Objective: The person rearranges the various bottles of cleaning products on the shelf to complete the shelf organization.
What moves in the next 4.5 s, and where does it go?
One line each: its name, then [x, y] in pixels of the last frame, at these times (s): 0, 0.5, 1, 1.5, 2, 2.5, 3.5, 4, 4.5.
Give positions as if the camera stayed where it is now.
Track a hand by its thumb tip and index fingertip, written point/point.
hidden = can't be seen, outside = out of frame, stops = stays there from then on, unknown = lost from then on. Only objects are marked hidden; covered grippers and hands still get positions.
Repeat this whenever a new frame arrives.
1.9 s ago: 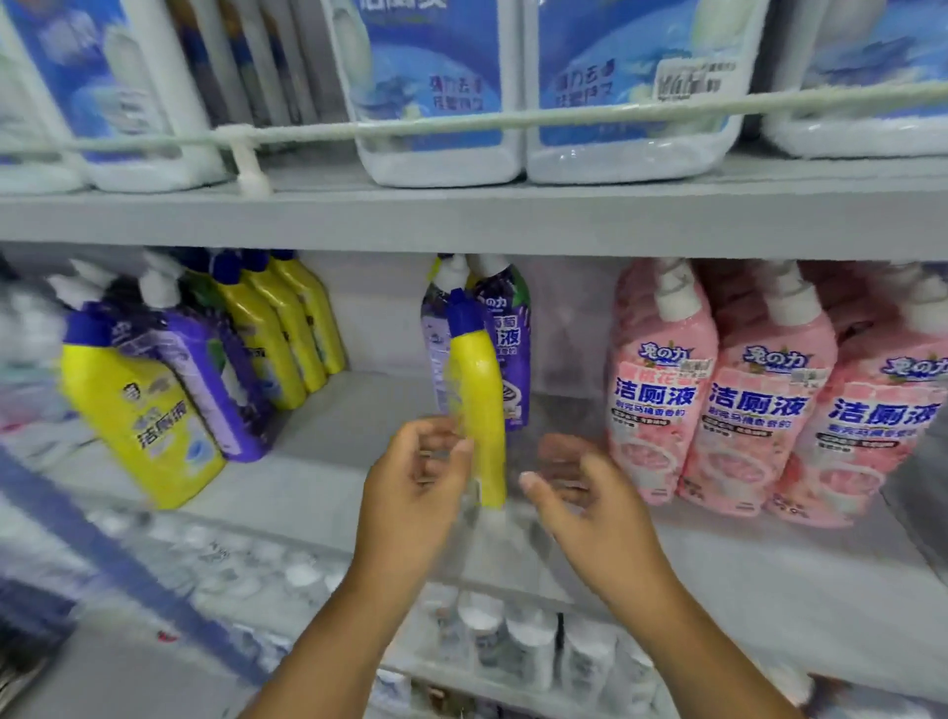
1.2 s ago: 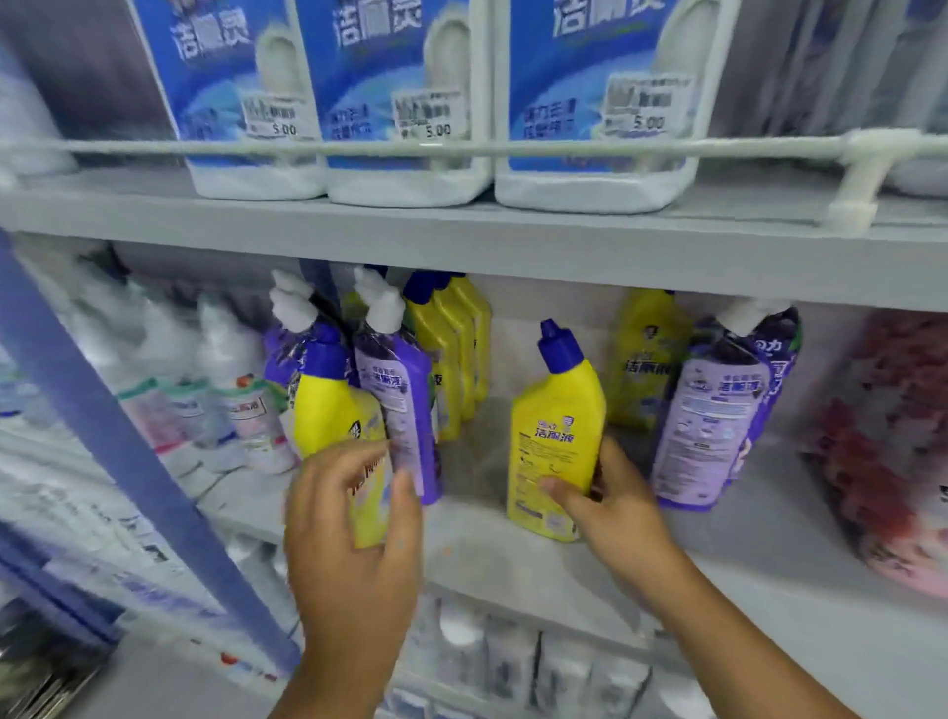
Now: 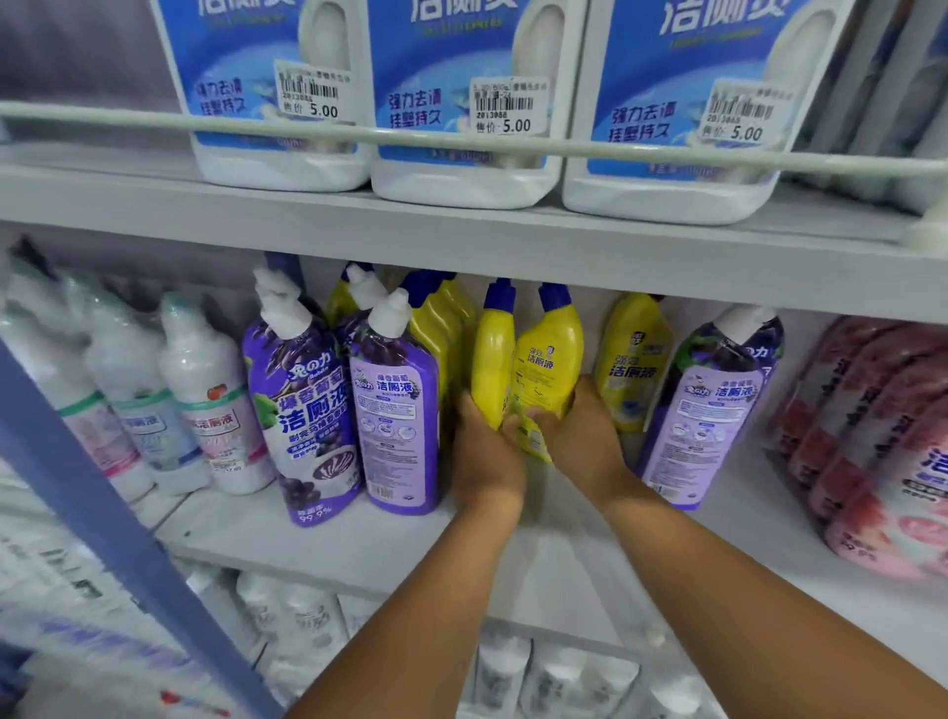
yellow cleaner bottle with blue cap: [634, 363] [634, 363] [634, 363] [634, 363] [634, 363] [598, 364] [576, 343] stops
purple cleaner bottle with white cap: [702, 415] [702, 415] [689, 415] [576, 422] [528, 419] [526, 422] [644, 433] [649, 389] [634, 370]
purple cleaner bottle with white cap: [763, 353] [763, 353] [740, 374] [711, 392] [764, 378] [765, 379] [754, 403] [726, 391] [704, 379]
left hand: [517, 412]/[468, 392] [285, 502]/[284, 492] [676, 445]/[648, 398] [592, 441]/[547, 404] [531, 459]/[495, 410] [530, 458]/[490, 408] [665, 500]/[626, 414] [652, 440]/[622, 386] [624, 403]/[608, 358]
right hand: [531, 409]/[558, 393] [547, 443]/[551, 436] [663, 442]/[693, 416] [658, 407]/[733, 377] [699, 406]/[742, 380] [592, 362]/[612, 336] [699, 420]/[761, 410] [703, 440]/[730, 404] [695, 410]/[706, 384]

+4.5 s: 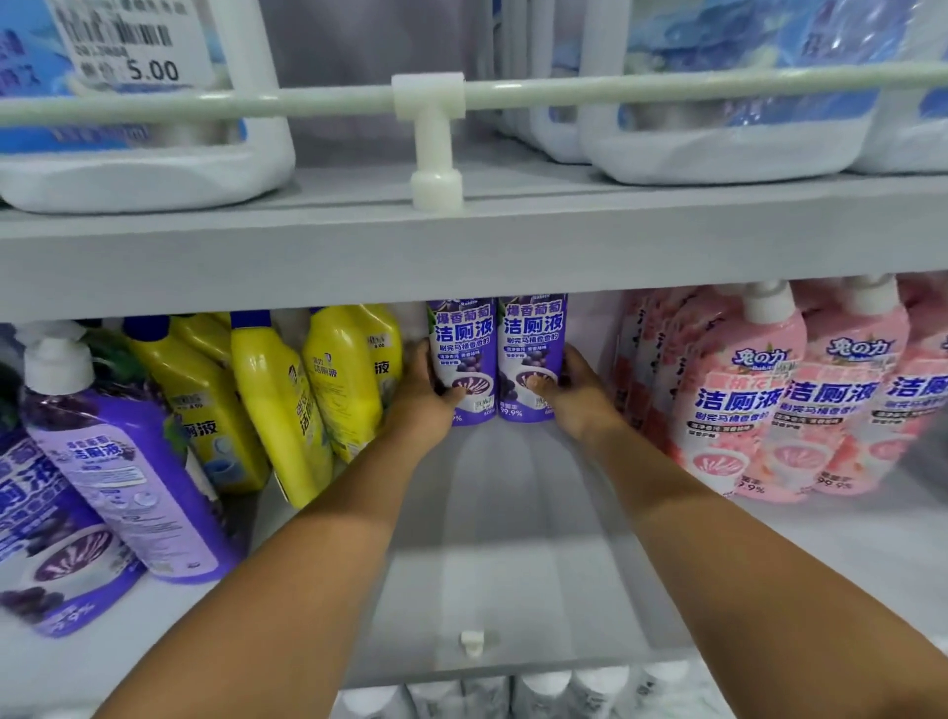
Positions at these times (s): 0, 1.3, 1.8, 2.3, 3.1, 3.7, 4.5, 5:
purple cleaner bottle with white cap: [464, 356] [465, 326] stops
purple cleaner bottle with white cap: [532, 353] [515, 338] [515, 338] [515, 338] [515, 338] hidden hidden hidden
purple cleaner bottle with white cap: [52, 531] [40, 500] [276, 464] [423, 431] [437, 410] [465, 365] [472, 371] [478, 345]
purple cleaner bottle with white cap: [127, 471] [155, 478] [404, 443] [536, 429] [553, 406] [542, 365] [548, 365] [527, 348]
left hand: [463, 392]/[439, 348] [47, 546]/outside [272, 521]/[249, 487] [426, 476]/[411, 444] [444, 480]/[422, 436] [464, 408]/[448, 369] [456, 419]/[444, 394] outside
right hand: [529, 385]/[539, 356] [155, 514]/[172, 464] [396, 465]/[422, 440] [505, 472]/[553, 413] [514, 486]/[568, 430] [512, 429]/[554, 387] [529, 428]/[548, 395] [355, 452]/[361, 442]

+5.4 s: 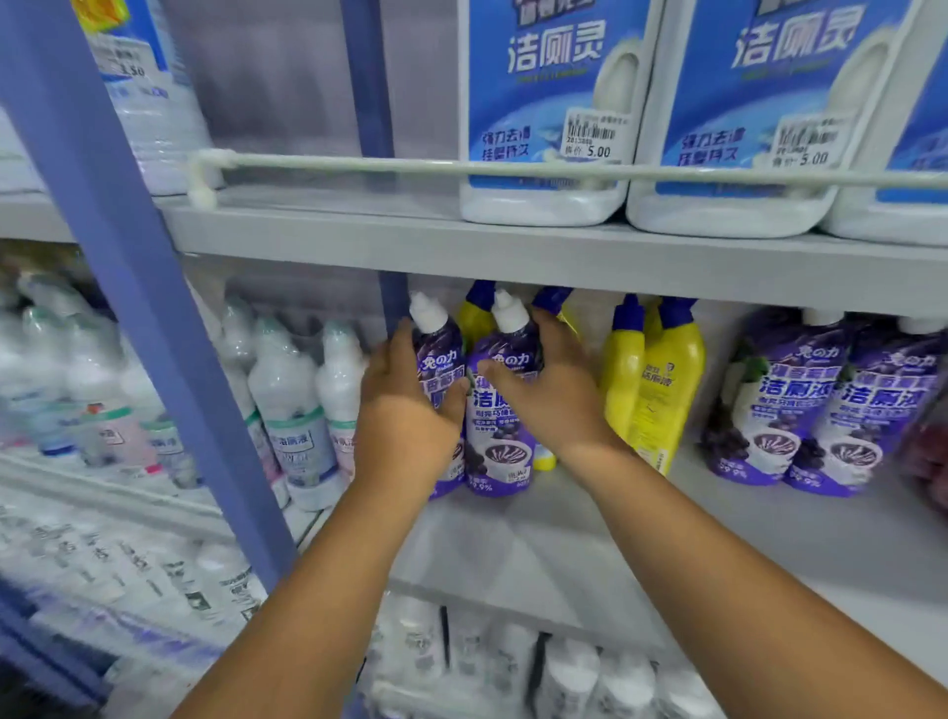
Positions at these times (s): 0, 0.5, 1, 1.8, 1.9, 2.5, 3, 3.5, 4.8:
yellow cleaner bottle with blue cap: [622, 371] [622, 371] [622, 371] [622, 371] [622, 371] [622, 371] [622, 371] [622, 371] [677, 432]
yellow cleaner bottle with blue cap: [554, 319] [554, 319] [554, 319] [554, 319] [554, 319] [554, 319] [554, 319] [554, 319] [496, 400]
purple cleaner bottle with white cap: [437, 393] [445, 416] [594, 456] [807, 442] [791, 438] [799, 424] [811, 429] [815, 416] [815, 416]
purple cleaner bottle with white cap: [504, 400] [519, 412] [718, 443] [900, 454] [907, 454] [881, 438] [890, 442] [912, 433] [912, 433]
left hand: [458, 378]/[415, 324] [461, 447]/[439, 419] [616, 496]/[604, 470] [837, 472]/[794, 442] [803, 471]/[776, 437] [791, 452]/[771, 420] [785, 465]/[775, 431] [555, 387]/[524, 362] [502, 389]/[477, 368]
right hand: [483, 363]/[519, 311] [501, 439]/[527, 406] [725, 480]/[743, 444] [925, 480]/[921, 444] [919, 489]/[917, 448] [892, 476]/[893, 439] [878, 485]/[899, 476] [674, 429]/[683, 406] [673, 422]/[688, 397]

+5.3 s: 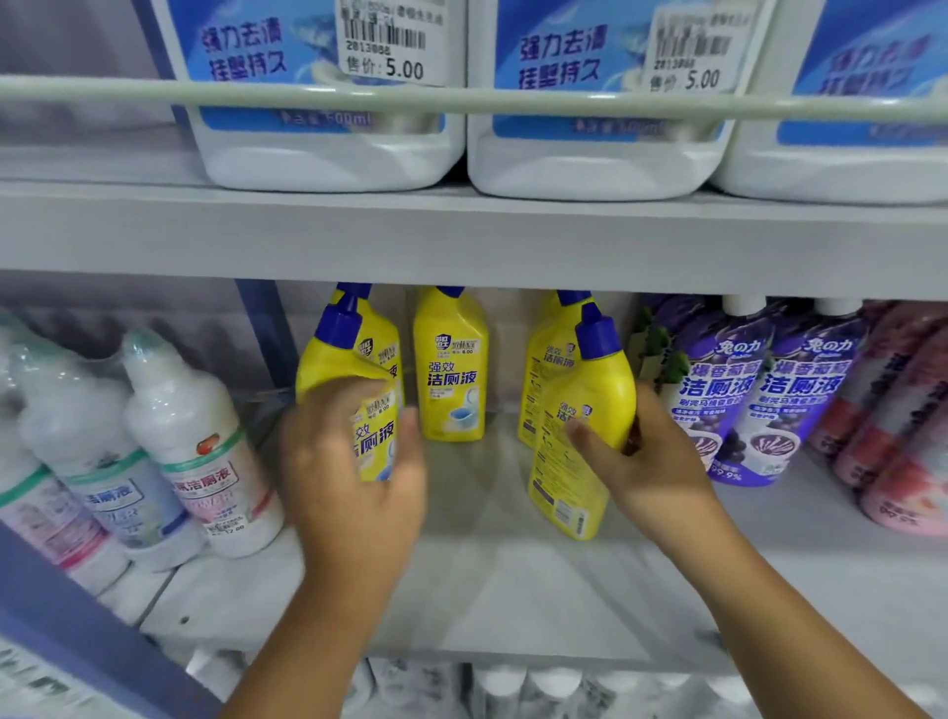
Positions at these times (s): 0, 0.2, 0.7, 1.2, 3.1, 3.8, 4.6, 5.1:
yellow cleaner bottle with blue cap: [554, 360] [554, 360] [559, 379] [553, 448] [554, 457] [560, 431] [527, 371] [531, 327]
yellow cleaner bottle with blue cap: [584, 430] [560, 425] [456, 425] [430, 417] [435, 423] [448, 421] [454, 433] [476, 427]
yellow cleaner bottle with blue cap: [574, 333] [574, 333] [574, 333] [574, 333] [521, 350] [524, 346] hidden hidden
left hand: [409, 415]/[383, 388] [595, 511]/[536, 408] [475, 455]/[428, 401] [450, 447]/[402, 394] [438, 481]/[416, 439] [450, 478]/[433, 440] [446, 477]/[412, 429] [374, 467]/[368, 441]
right hand: [570, 424]/[587, 399] [552, 433]/[554, 405] [550, 348]/[578, 327] [545, 442]/[560, 408] [562, 380]/[562, 393] [500, 465]/[574, 395] [530, 387]/[543, 363] [539, 379]/[541, 396]

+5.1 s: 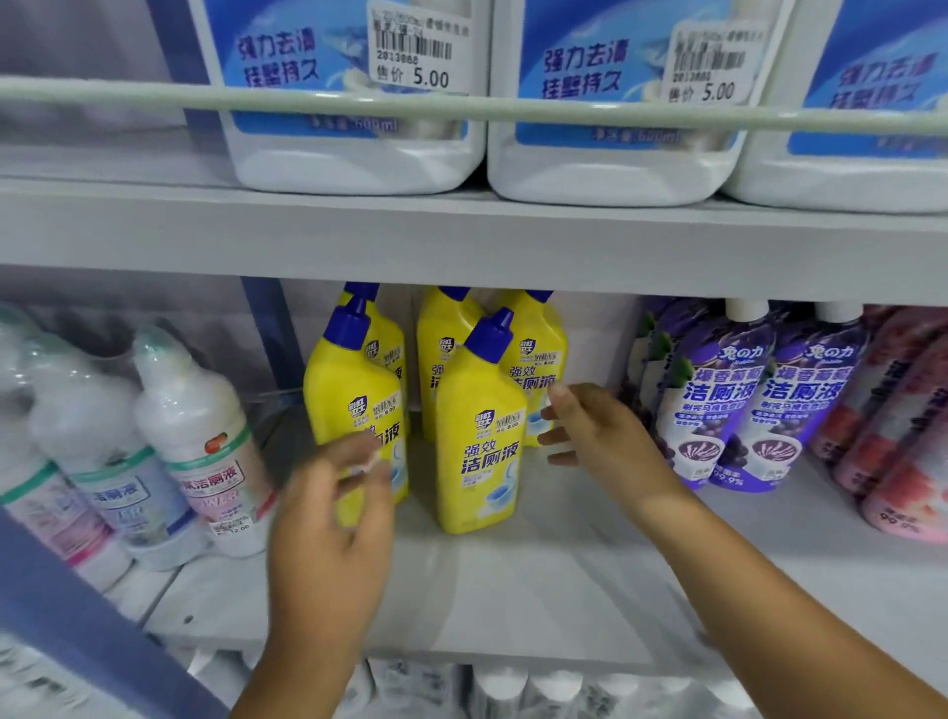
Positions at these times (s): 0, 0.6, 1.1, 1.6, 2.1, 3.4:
yellow cleaner bottle with blue cap: [480, 430] [527, 419] [540, 402] [533, 389] stops
yellow cleaner bottle with blue cap: [355, 412] [392, 422] [461, 393] [458, 386] [468, 369] [468, 369]
yellow cleaner bottle with blue cap: [381, 341] [381, 341] [381, 341] [381, 341] [383, 391] [446, 432]
left hand: [379, 469]/[374, 443] [391, 459]/[371, 432] [451, 415]/[434, 381] [453, 413]/[442, 388] [377, 405]/[361, 397] [454, 433]/[435, 400]
right hand: [543, 383]/[544, 399] [522, 448]/[538, 414] [537, 415]/[548, 389] [542, 414]/[545, 388] [543, 414]/[542, 392] [533, 418]/[540, 397]

